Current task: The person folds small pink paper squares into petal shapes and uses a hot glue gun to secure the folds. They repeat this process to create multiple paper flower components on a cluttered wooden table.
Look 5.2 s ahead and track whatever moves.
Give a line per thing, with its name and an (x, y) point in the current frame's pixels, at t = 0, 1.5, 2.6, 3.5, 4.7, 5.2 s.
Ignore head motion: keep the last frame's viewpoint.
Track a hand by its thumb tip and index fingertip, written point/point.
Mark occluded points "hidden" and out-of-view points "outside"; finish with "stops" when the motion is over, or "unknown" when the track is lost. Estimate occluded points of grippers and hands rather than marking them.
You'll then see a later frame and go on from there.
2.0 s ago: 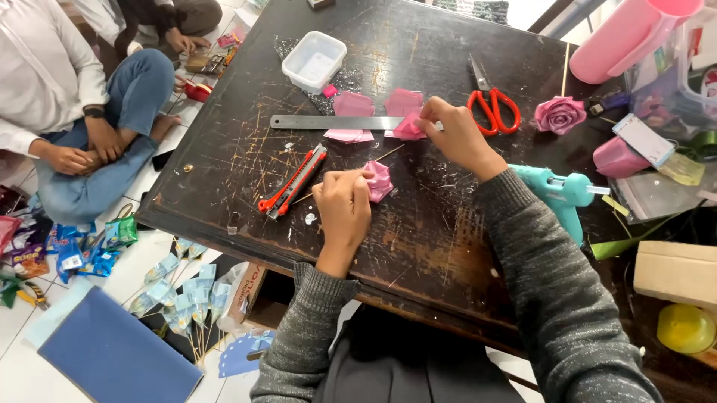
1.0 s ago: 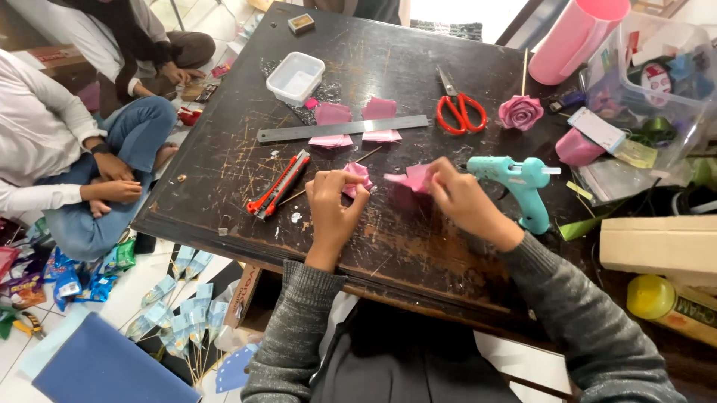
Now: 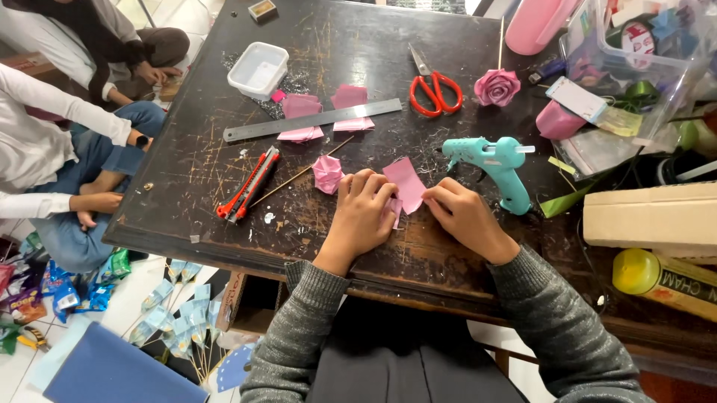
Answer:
teal hot glue gun: (496, 162) (496, 162) (496, 162) (496, 162) (486, 164) (473, 174)
pink paper square: (393, 210) (374, 206) (374, 206) (374, 206) (406, 209) (408, 207)
pink paper square: (404, 184) (372, 112) (357, 108) (350, 109) stops
left hand: (388, 212)/(396, 192) (315, 121)/(315, 109) (322, 118)/(310, 108) (318, 114)/(316, 87) (403, 225)/(407, 198) (402, 224)/(409, 197)
right hand: (427, 201)/(421, 197) (380, 128)/(381, 126) (371, 125)/(372, 125) (395, 175)/(391, 175) (463, 178)/(473, 173) (451, 186)/(463, 198)

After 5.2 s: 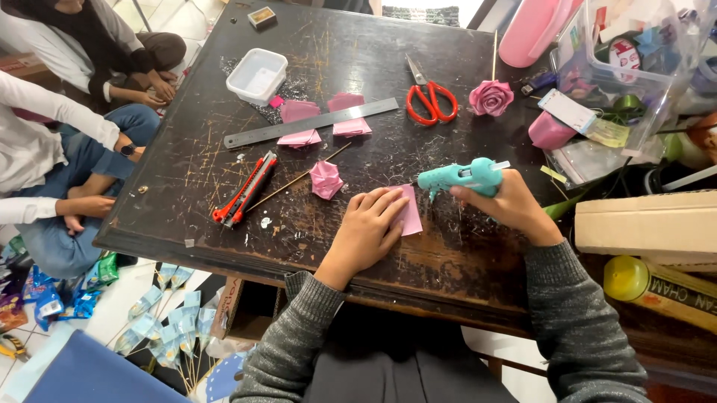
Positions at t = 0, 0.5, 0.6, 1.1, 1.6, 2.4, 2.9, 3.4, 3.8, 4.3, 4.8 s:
teal hot glue gun: (470, 178) (463, 175) (463, 174) (464, 173) (462, 172) (453, 169) (486, 150) stops
left hand: (400, 226)/(408, 200) (400, 225)/(407, 199) (400, 224)/(406, 199) (399, 222)/(406, 197) (399, 223)/(405, 197) (400, 224)/(404, 198) (399, 223)/(394, 198) (401, 224)/(395, 187) (404, 229)/(397, 186) (402, 223)/(397, 197) (401, 224)/(396, 198)
right hand: (450, 189)/(461, 201) (444, 188)/(463, 198) (447, 187)/(465, 197) (444, 184)/(463, 193) (444, 182)/(473, 191) (434, 185)/(467, 193) (464, 157)/(489, 163) (428, 192)/(424, 182) (423, 194)/(420, 187) (420, 202)/(414, 201) (421, 203)/(412, 204)

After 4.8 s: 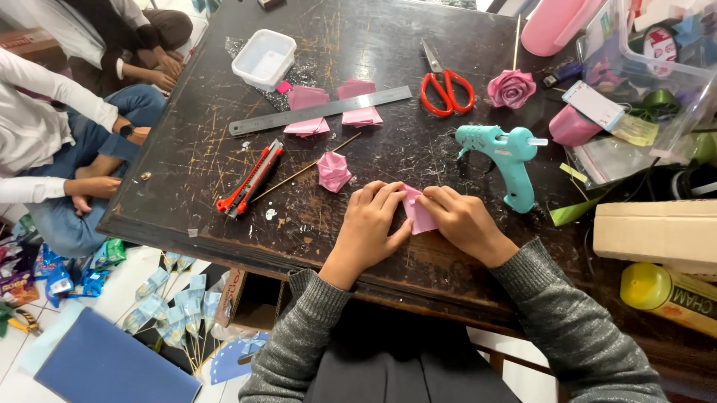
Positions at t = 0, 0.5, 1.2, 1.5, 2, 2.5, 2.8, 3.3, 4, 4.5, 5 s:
teal hot glue gun: (504, 154) (504, 154) (504, 154) (502, 152) (492, 193) (489, 194) (488, 194) (479, 195) (515, 151) stops
pink paper square: (418, 210) (419, 210) (422, 208) (410, 200) (410, 199) (411, 198) (411, 198) (411, 197) (407, 192) (407, 192) (404, 197)
left hand: (409, 222)/(405, 195) (410, 223)/(412, 203) (410, 219)/(412, 199) (399, 214)/(406, 197) (411, 219)/(414, 196) (411, 218)/(415, 194) (411, 217)/(414, 194) (412, 219)/(414, 195) (404, 212)/(402, 204) (406, 214)/(400, 212) (401, 217)/(399, 178)
right hand: (431, 201)/(421, 202) (434, 203)/(424, 203) (506, 156)/(568, 125) (482, 163)/(496, 173) (476, 214)/(483, 209) (474, 212)/(496, 214) (469, 211)/(499, 217) (466, 214)/(497, 217) (531, 178)/(571, 159) (421, 198)/(418, 195) (416, 199)/(417, 193)

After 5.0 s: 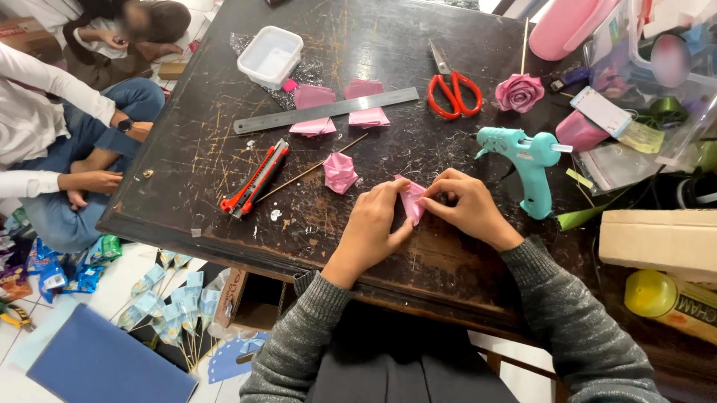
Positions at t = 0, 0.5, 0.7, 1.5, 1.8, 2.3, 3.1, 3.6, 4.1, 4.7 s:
teal hot glue gun: (524, 159) (524, 159) (524, 159) (524, 159) (524, 159) (524, 159) (524, 159) (524, 159) (524, 157) (494, 189)
left hand: (408, 221)/(408, 181) (412, 222)/(414, 196) (411, 221)/(414, 199) (411, 221)/(412, 199) (412, 221)/(415, 201) (412, 218)/(417, 204) (403, 207)/(406, 198) (403, 216)/(414, 193) (410, 216)/(399, 215) (408, 216)/(404, 205)
right hand: (423, 202)/(424, 197) (421, 203)/(425, 197) (422, 202)/(425, 196) (423, 203)/(427, 197) (422, 203)/(427, 197) (425, 196)/(432, 187) (421, 207)/(423, 196) (563, 165)/(608, 152) (505, 163)/(513, 168) (479, 203)/(479, 203)

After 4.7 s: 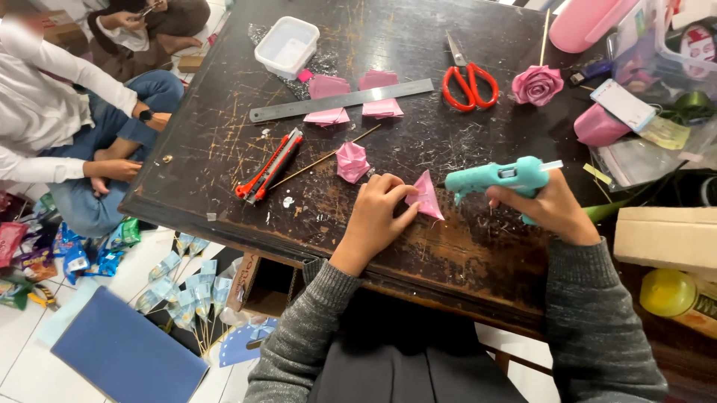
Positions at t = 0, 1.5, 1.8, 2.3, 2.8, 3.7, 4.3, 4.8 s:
teal hot glue gun: (506, 179) (475, 182) (498, 148) (510, 145) stops
right hand: (491, 194)/(490, 193) (460, 199)/(490, 202) (474, 164)/(486, 172) (557, 143)/(588, 109) (432, 182)/(431, 175) (431, 189)/(428, 180) (429, 191)/(430, 184) (432, 192)/(433, 192)

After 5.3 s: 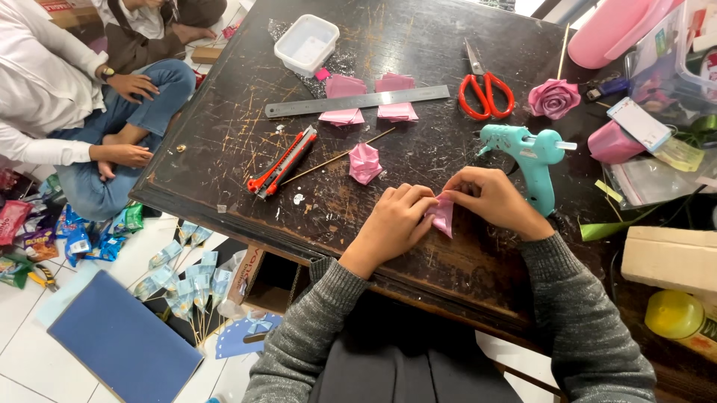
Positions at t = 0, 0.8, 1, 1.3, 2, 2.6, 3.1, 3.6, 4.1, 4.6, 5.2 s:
teal hot glue gun: (528, 156) (528, 156) (528, 156) (528, 156) (528, 156) (528, 156) (528, 156) (528, 156) (527, 156) (531, 175) (503, 198)
right hand: (447, 196)/(445, 193) (448, 197)/(449, 192) (448, 197)/(452, 192) (446, 202)/(449, 198) (446, 207)/(449, 208) (460, 211)/(455, 216) (474, 208)/(448, 204) (573, 167)/(622, 158) (514, 172)/(531, 190) (514, 183)/(515, 192) (486, 215)/(498, 206)

